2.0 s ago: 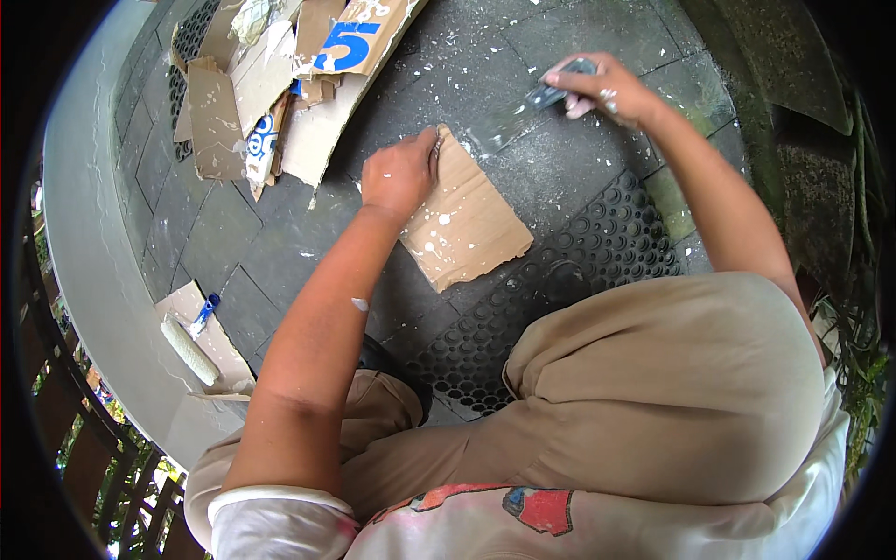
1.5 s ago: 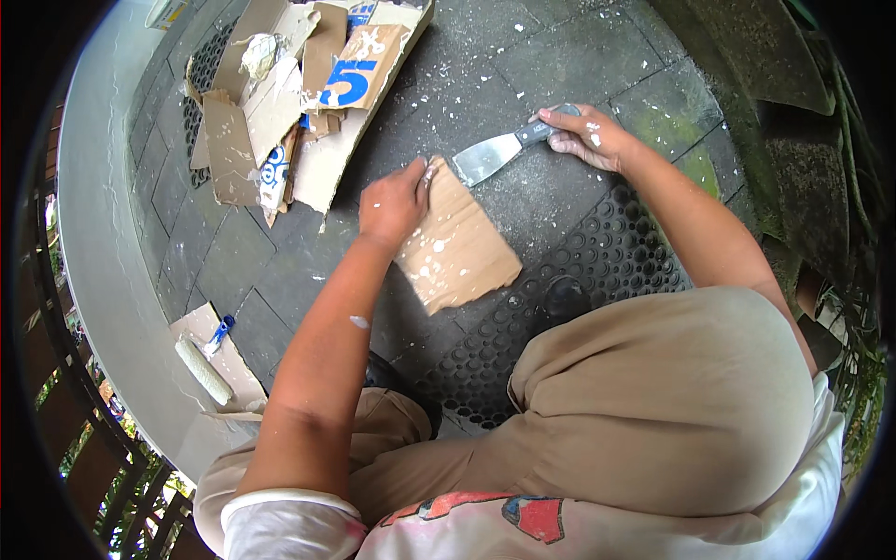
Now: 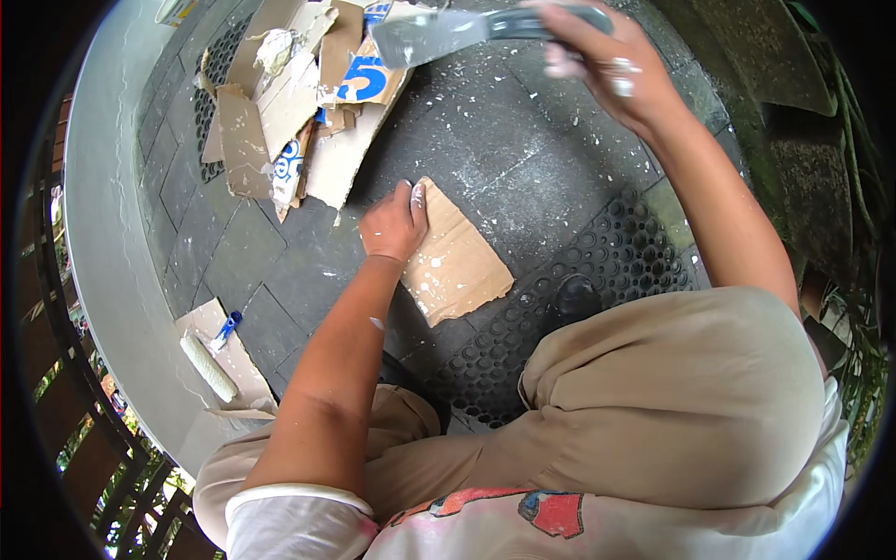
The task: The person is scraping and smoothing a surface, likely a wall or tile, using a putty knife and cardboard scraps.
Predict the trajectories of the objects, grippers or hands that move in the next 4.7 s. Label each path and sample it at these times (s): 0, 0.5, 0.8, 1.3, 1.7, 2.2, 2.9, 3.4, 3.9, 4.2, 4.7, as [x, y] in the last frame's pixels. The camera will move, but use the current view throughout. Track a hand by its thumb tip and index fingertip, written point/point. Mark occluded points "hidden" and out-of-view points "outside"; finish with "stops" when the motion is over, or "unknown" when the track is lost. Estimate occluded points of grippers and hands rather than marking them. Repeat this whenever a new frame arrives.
putty knife with grey handle: [483, 28] [653, 154] [583, 173] [583, 45] outside [642, 118] [734, 145] [682, 176] [638, 170] hidden hidden
small paint-spattered cardboard piece: [451, 258] [456, 259] [455, 261] [465, 254] [465, 243] [454, 230] [454, 230] [454, 230] [454, 230] [454, 230] [457, 243]
left hand: [423, 187]/[408, 198] [422, 186]/[409, 196] [424, 189]/[410, 197] [440, 184]/[425, 191] [452, 173]/[438, 176] [515, 38]/[510, 15] outside [261, 41]/[253, 20] [234, 338]/[216, 337] [266, 353]/[246, 370] [313, 306]/[288, 297]
right hand: [569, 6]/[545, 15] [667, 138]/[662, 143] [576, 159]/[577, 165] [609, 85]/[593, 100] [617, 55]/[606, 56] [634, 165]/[644, 165] [715, 183]/[727, 187] [667, 218]/[683, 215] [672, 187]/[673, 165] [555, 158]/[554, 140] [469, 198]/[460, 151]

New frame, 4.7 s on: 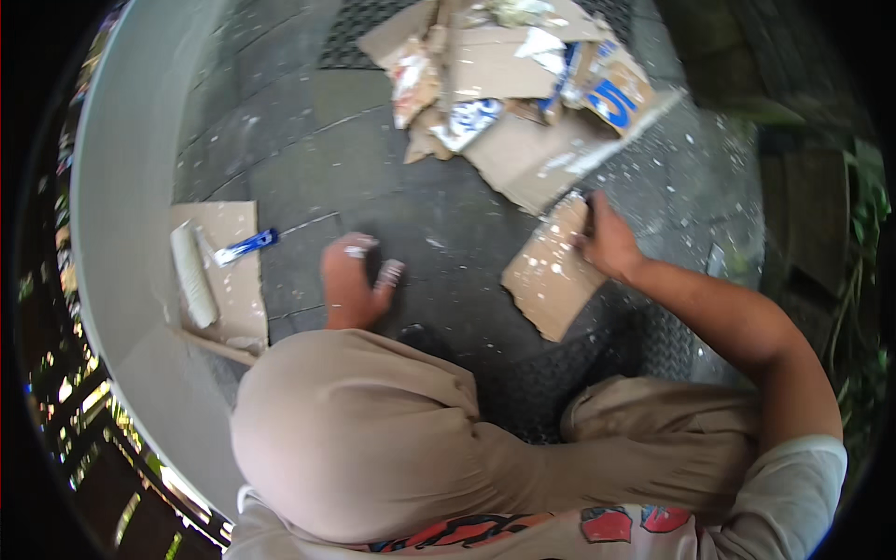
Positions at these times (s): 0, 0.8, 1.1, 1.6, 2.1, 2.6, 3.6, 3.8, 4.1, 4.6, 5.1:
small paint-spattered cardboard piece: [557, 270] [484, 233] [561, 81] [565, 97] [565, 97] [565, 97] hidden hidden hidden hidden hidden
large cardboard sheet bundled with scraps: [518, 91] [518, 91] [518, 91] [541, 90] [532, 97] [525, 113] [525, 111] [528, 115] [525, 120] [525, 117] [515, 117]
left hand: [390, 266]/[368, 243] [492, 256]/[480, 226] [443, 64]/[392, 13] [483, 73]/[434, 27] [489, 109]/[426, 78] [494, 143]/[437, 101] [528, 224]/[502, 147] [504, 243]/[496, 160] [490, 226]/[465, 162] [486, 192]/[460, 162] [463, 224]/[440, 173]
right hand: [585, 238]/[596, 197] [505, 257]/[502, 241] [563, 50]/[565, 57] [683, 102]/[694, 128] [607, 81]/[607, 86] [575, 91]/[626, 91] [489, 130]/[591, 96] [495, 130]/[589, 97] [494, 130]/[587, 96] [499, 131]/[588, 97] [483, 130]/[574, 91]

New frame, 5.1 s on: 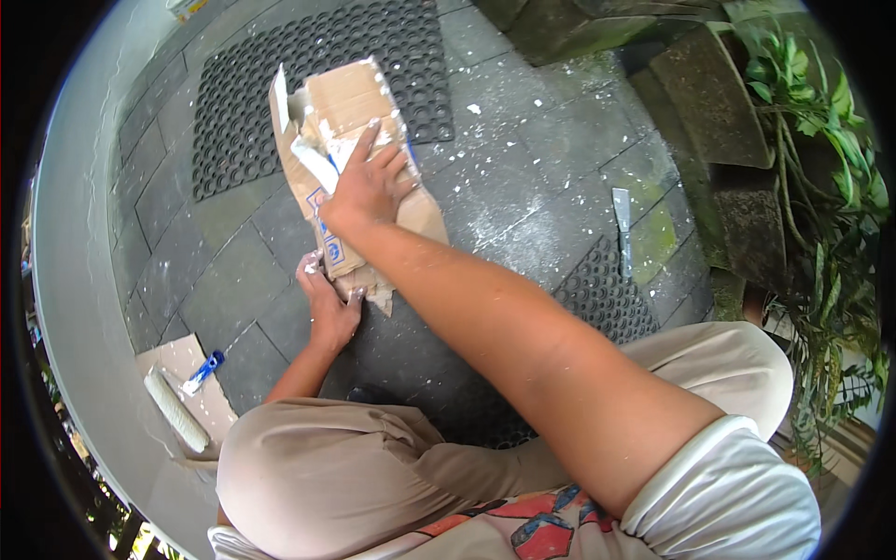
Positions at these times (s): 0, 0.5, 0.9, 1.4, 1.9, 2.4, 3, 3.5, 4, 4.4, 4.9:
large cardboard sheet bundled with scraps: [354, 175] [375, 173] [366, 179] [358, 180] [344, 166] [363, 176] [385, 199] [388, 191] [351, 124] [369, 142] [378, 182]
left hand: [356, 288]/[317, 254] [372, 271]/[342, 243] [408, 297]/[376, 259] [382, 463]/[374, 463] [525, 441]/[508, 452] [227, 421]/[205, 415] [292, 198]/[335, 129] [300, 178]/[333, 123] [310, 135]/[339, 115] [311, 155]/[338, 129] [323, 199]/[355, 156]
right hand: [327, 204]/[387, 126] [343, 199]/[385, 121] [369, 240]/[379, 145] [377, 208]/[379, 115] [372, 197]/[383, 99] [361, 227]/[382, 182] [312, 150]/[323, 137] [321, 136]/[346, 112] [794, 300]/[764, 261] [651, 504]/[641, 489] [816, 378]/[800, 362]

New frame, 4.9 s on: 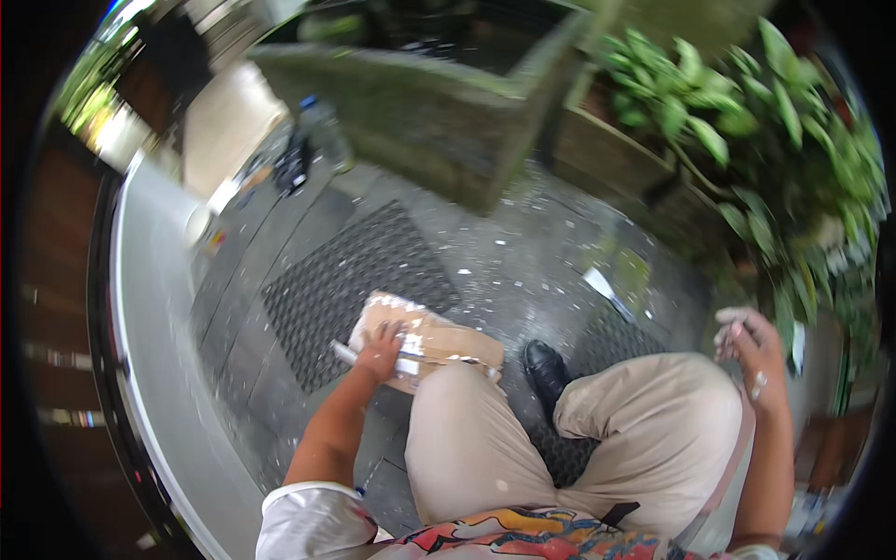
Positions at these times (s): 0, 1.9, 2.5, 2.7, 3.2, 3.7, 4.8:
black plastic bag: [291, 165] [296, 171] [408, 242] [440, 279] [458, 292] [460, 288] [460, 274]
left hand: [392, 368]/[400, 333] [414, 360]/[428, 328] [404, 365]/[419, 330] [393, 373]/[401, 329] [408, 377]/[406, 327] [401, 336]/[385, 330] [396, 330]/[370, 329]
right hand: [732, 323]/[720, 318] [314, 197]/[312, 192] [454, 297]/[444, 296] [465, 326]/[460, 319] [486, 292]/[487, 284] [494, 299]/[496, 284] [472, 209]/[461, 205]

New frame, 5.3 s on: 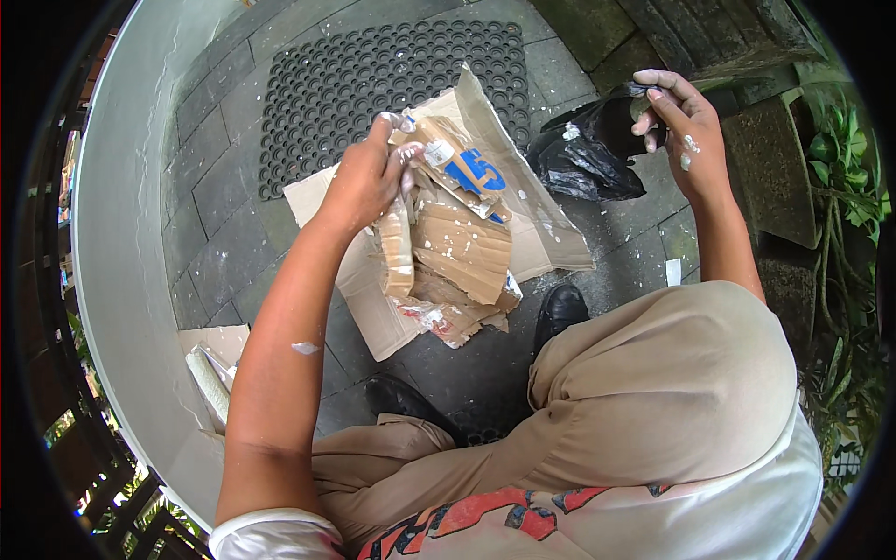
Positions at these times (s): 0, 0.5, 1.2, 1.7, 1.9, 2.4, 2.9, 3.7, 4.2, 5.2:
black plastic bag: [591, 150] [593, 150] [569, 154] [583, 183] [596, 156] [552, 160] [549, 130] [519, 142] [505, 151] [403, 133]
bunch of rolled sandpaper pieces: hidden hidden hidden hidden hidden hidden [586, 155] [572, 150] [644, 123] [580, 100]
left hand: [408, 149]/[392, 133] [393, 155]/[399, 147] [459, 223]/[479, 191] [525, 192]/[526, 181] [541, 186]/[554, 167] [535, 176]/[549, 149] [519, 117]/[514, 104] [464, 106]/[501, 101] [420, 113]/[456, 100] [328, 81]/[362, 68]
right hand: [652, 89]/[635, 77] [656, 88]/[640, 74] [667, 148]/[645, 78] [696, 122]/[694, 99] [585, 185]/[575, 181] [526, 179]/[540, 179] [584, 181]/[589, 166] [565, 184]/[568, 115] [626, 131]/[621, 90] [582, 81]/[579, 85]

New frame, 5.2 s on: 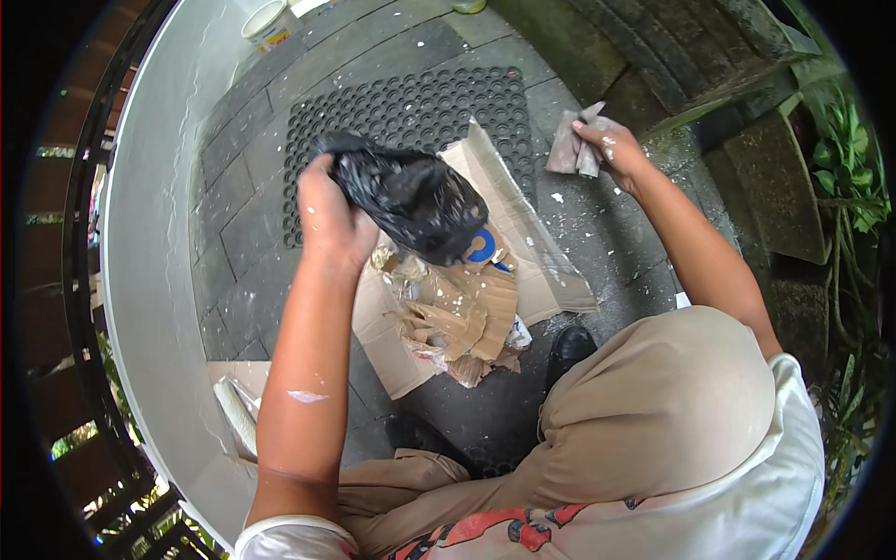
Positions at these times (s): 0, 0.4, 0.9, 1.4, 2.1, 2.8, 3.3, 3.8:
black plastic bag: [406, 196] [321, 193] [281, 234] [291, 187] [447, 128] [517, 139] [599, 165] [602, 210]
crumpled wad of masking tape: [399, 269] [399, 269] [392, 274] [391, 218] [621, 174] [550, 142] [599, 169] [599, 169]
left hand: [335, 150]/[364, 136] [239, 173]/[261, 151] [228, 197]/[252, 194] [242, 172]/[240, 158] [438, 114]/[413, 111] [540, 195]/[514, 189] [516, 175]/[513, 171] [510, 184]/[484, 161]
right hand: [577, 125]/[575, 127] [455, 198]/[436, 187] [425, 271]/[373, 273] [407, 252]/[378, 169] [677, 159]/[585, 152] [519, 161]/[541, 115] [634, 135]/[664, 122] [633, 191]/[654, 202]

